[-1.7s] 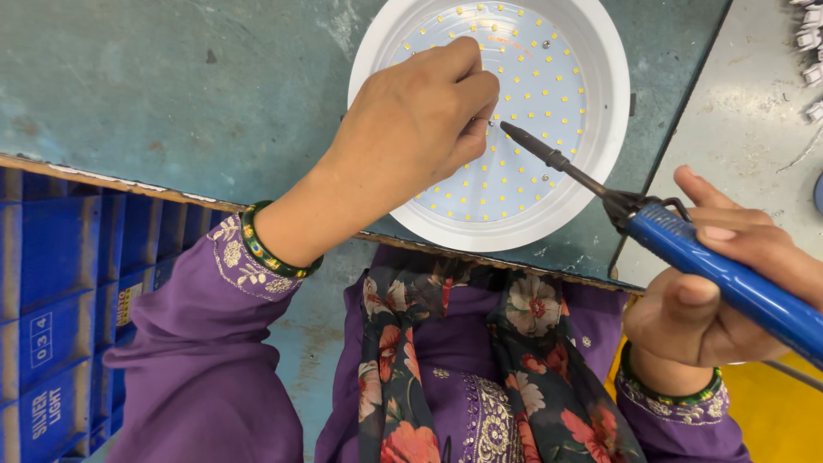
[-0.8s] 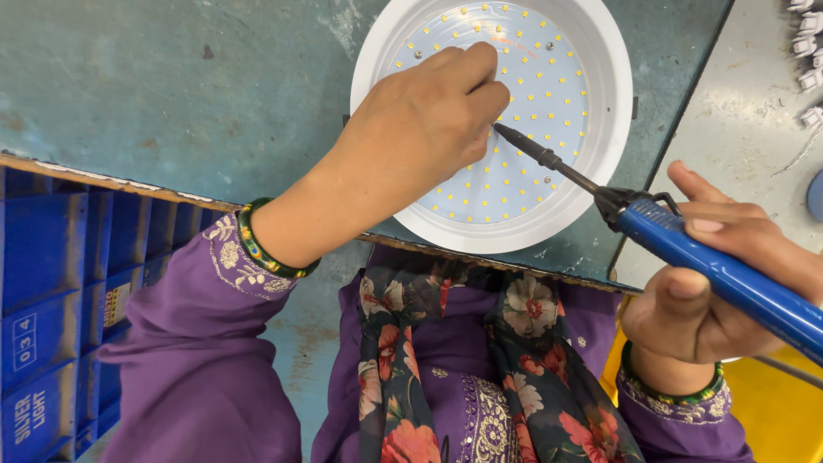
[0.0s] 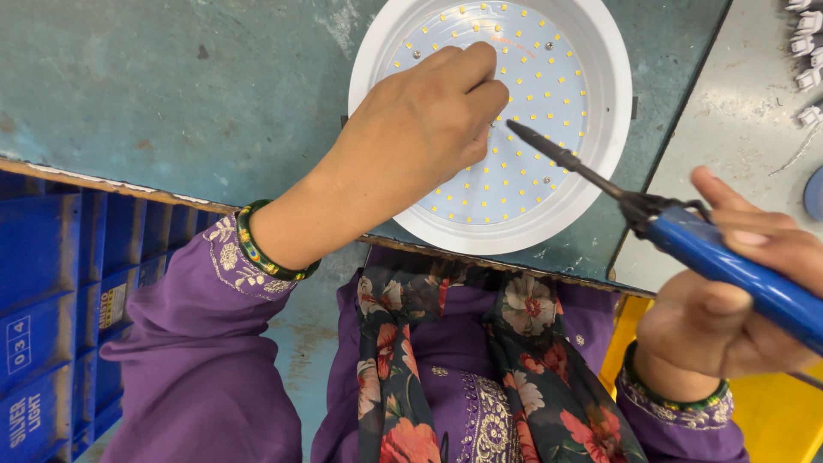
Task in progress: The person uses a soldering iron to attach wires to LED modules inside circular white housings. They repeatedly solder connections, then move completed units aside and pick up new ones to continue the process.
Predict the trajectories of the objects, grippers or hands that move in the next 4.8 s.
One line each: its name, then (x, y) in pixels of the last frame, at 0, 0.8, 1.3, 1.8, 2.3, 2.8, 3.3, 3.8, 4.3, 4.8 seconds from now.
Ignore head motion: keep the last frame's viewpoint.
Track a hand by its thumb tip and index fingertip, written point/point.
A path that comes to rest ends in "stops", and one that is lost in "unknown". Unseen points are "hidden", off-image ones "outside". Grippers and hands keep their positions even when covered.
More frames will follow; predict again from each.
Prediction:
blue soldering iron: (675, 231) outside outside (818, 278) outside outside (816, 329) (816, 326) (816, 323) (787, 270)
round white LED housing: (490, 111) (490, 111) outside outside hidden hidden hidden hidden hidden hidden
round white LED housing: hidden hidden outside outside outside outside (526, 113) (532, 134) (518, 125) (544, 166)
left hand: (476, 123)/(473, 114) (436, 207)/(465, 133) (224, 47)/(223, 24) outside outside outside (428, 226)/(448, 207) (486, 145)/(513, 140) (498, 129)/(509, 114) (536, 174)/(542, 162)
right hand: (723, 298)/(742, 245) outside outside outside outside outside (822, 387)/(770, 344) outside/(815, 337) outside (817, 334)/(789, 284)

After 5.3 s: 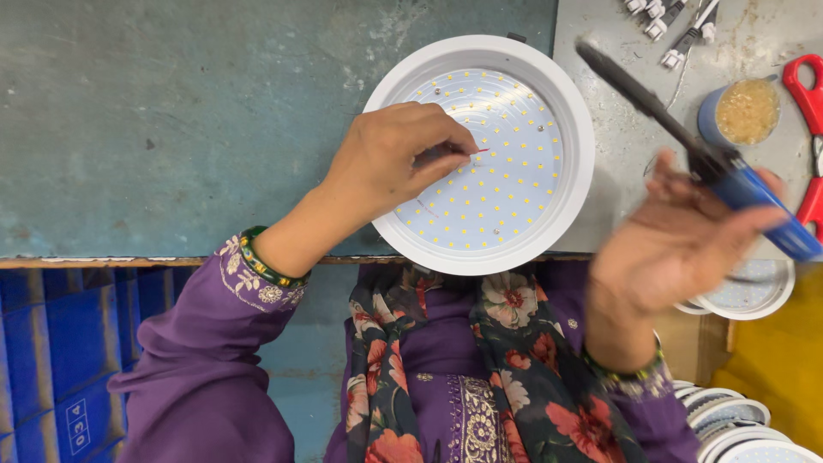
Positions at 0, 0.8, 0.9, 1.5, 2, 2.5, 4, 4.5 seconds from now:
blue soldering iron: (733, 183) (724, 173) (771, 197) (632, 222) (608, 211) (604, 210) (585, 219) (581, 217)
right hand: (779, 223)/(751, 169) (786, 205)/(736, 165) outside/(786, 184) (678, 262)/(697, 224) (649, 246)/(668, 207) (645, 237)/(662, 203) (619, 253)/(646, 218) (612, 253)/(640, 216)

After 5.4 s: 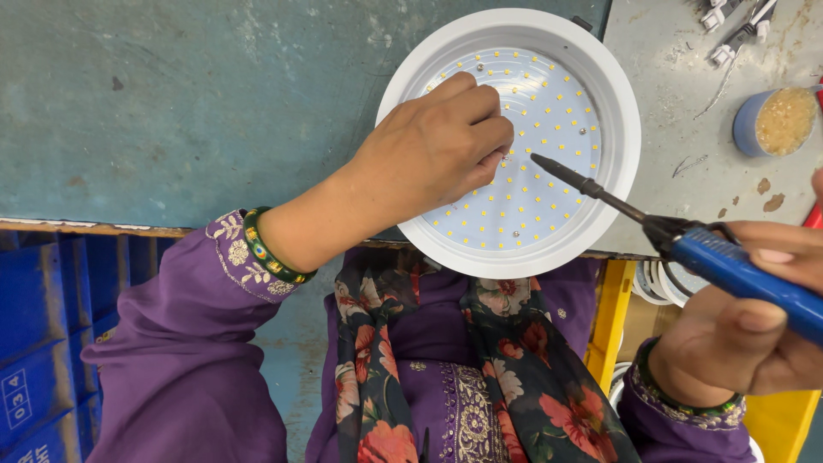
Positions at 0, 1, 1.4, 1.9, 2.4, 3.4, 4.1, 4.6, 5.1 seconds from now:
blue soldering iron: (697, 250) (811, 292) (810, 290) (810, 292) (804, 288) (705, 260) (640, 257) (632, 250) (627, 248)
round white LED housing: (508, 143) (459, 70) (450, 67) (450, 67) (450, 67) (486, 150) (477, 161) stops
left hand: (497, 159)/(495, 148) (378, 81)/(390, 70) (445, 99)/(430, 82) (427, 92)/(419, 82) (450, 73)/(438, 49) (466, 164)/(472, 156) (455, 171)/(466, 161) (459, 177)/(461, 164) (454, 176)/(459, 166)
right hand: (795, 326)/(765, 285) outside/(816, 278) outside/(821, 279) outside outside (770, 315)/(764, 269) (674, 302)/(703, 262) (663, 299)/(692, 258) (656, 297)/(686, 259)

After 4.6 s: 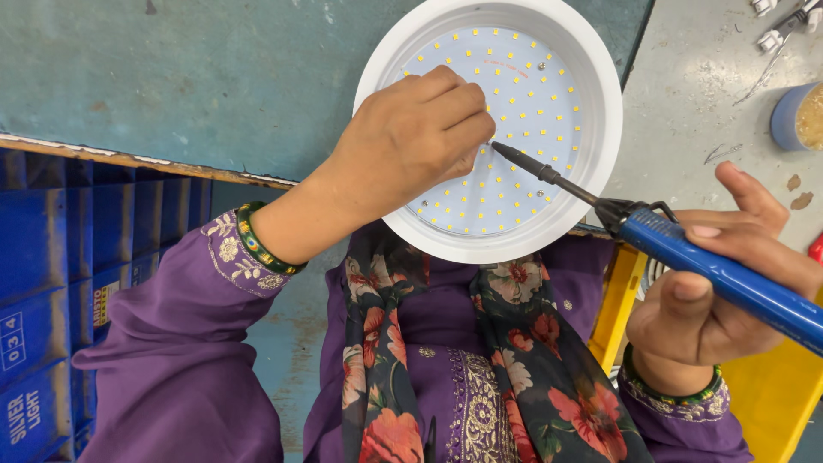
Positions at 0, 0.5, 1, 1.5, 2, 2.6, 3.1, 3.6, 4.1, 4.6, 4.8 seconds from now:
blue soldering iron: (647, 231) (642, 229) (645, 232) (642, 231) (632, 232) (637, 236) (636, 235) (622, 238) (698, 251) (648, 232) (641, 235)
right hand: (678, 284)/(710, 243) (671, 282)/(704, 244) (679, 282)/(706, 246) (675, 281)/(709, 242) (659, 282)/(701, 244) (674, 288)/(708, 252) (666, 285)/(704, 249) (647, 286)/(690, 248) (759, 313)/(763, 258) (691, 286)/(717, 240) (680, 287)/(717, 244)

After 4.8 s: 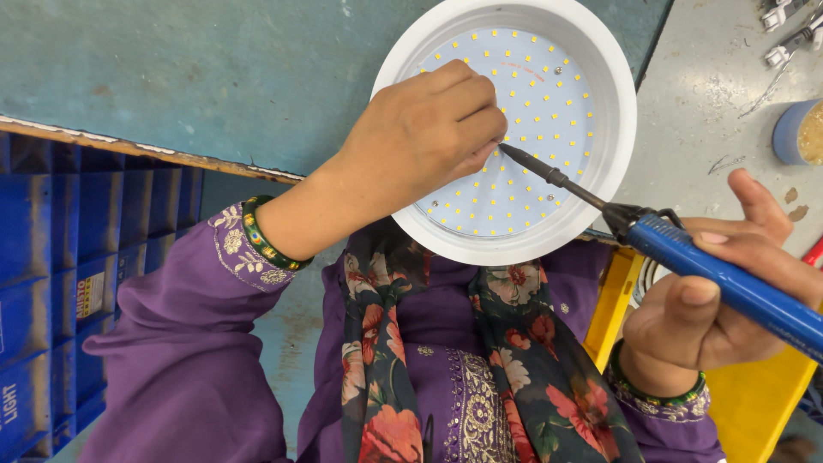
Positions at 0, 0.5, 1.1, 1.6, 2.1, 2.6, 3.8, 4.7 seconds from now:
blue soldering iron: (653, 237) (634, 242) (747, 260) outside outside outside (805, 59) (792, 153)
round white LED housing: (503, 129) (503, 129) (503, 129) (397, 39) outside hidden hidden hidden
round white LED housing: hidden hidden hidden outside outside outside (579, 60) (536, 93)
left hand: (491, 140)/(489, 131) (486, 142)/(484, 134) (495, 165)/(495, 134) (319, 163)/(339, 151) outside (520, 100)/(517, 54) (530, 73)/(542, 66) (521, 108)/(519, 90)
right hand: (693, 289)/(728, 248) (665, 293)/(710, 256) (798, 331)/(778, 273) outside outside outside outside outside/(811, 151)

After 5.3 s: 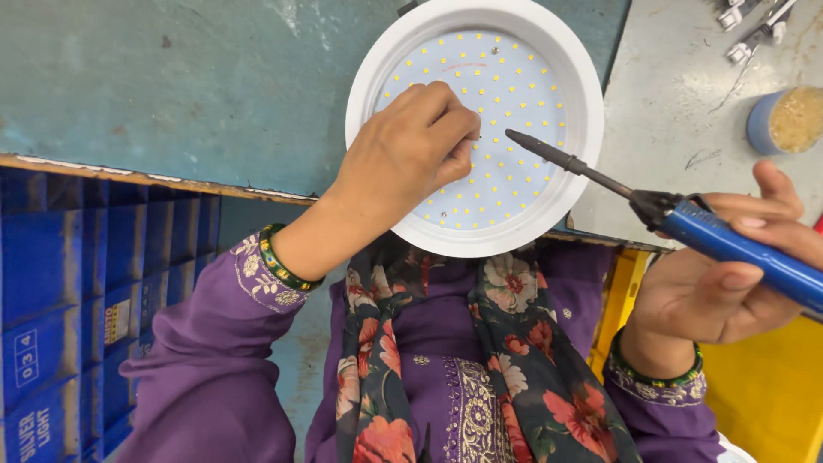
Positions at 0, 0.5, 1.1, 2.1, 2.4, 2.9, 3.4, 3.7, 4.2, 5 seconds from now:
blue soldering iron: (689, 224) (641, 219) (629, 212) (638, 220) (624, 213) (612, 212) (636, 218) (679, 226) (792, 253) (816, 274)
round white LED housing: (475, 126) (475, 126) (475, 126) (475, 126) (475, 126) (475, 126) (475, 126) (475, 126) (479, 132) (487, 114)
left hand: (464, 141)/(465, 129) (460, 153)/(465, 133) (464, 155)/(469, 135) (462, 149)/(460, 137) (468, 141)/(462, 132) (471, 142)/(467, 133) (471, 144)/(467, 135) (467, 144)/(463, 135) (362, 226)/(374, 188) (484, 126)/(471, 107)
right hand: (745, 265)/(754, 230) (686, 267)/(704, 226) (664, 255)/(684, 215) (676, 266)/(694, 226) (652, 257)/(695, 212) (632, 253)/(668, 212) (657, 266)/(685, 218) (730, 284)/(722, 231) outside/(781, 256) outside/(798, 274)

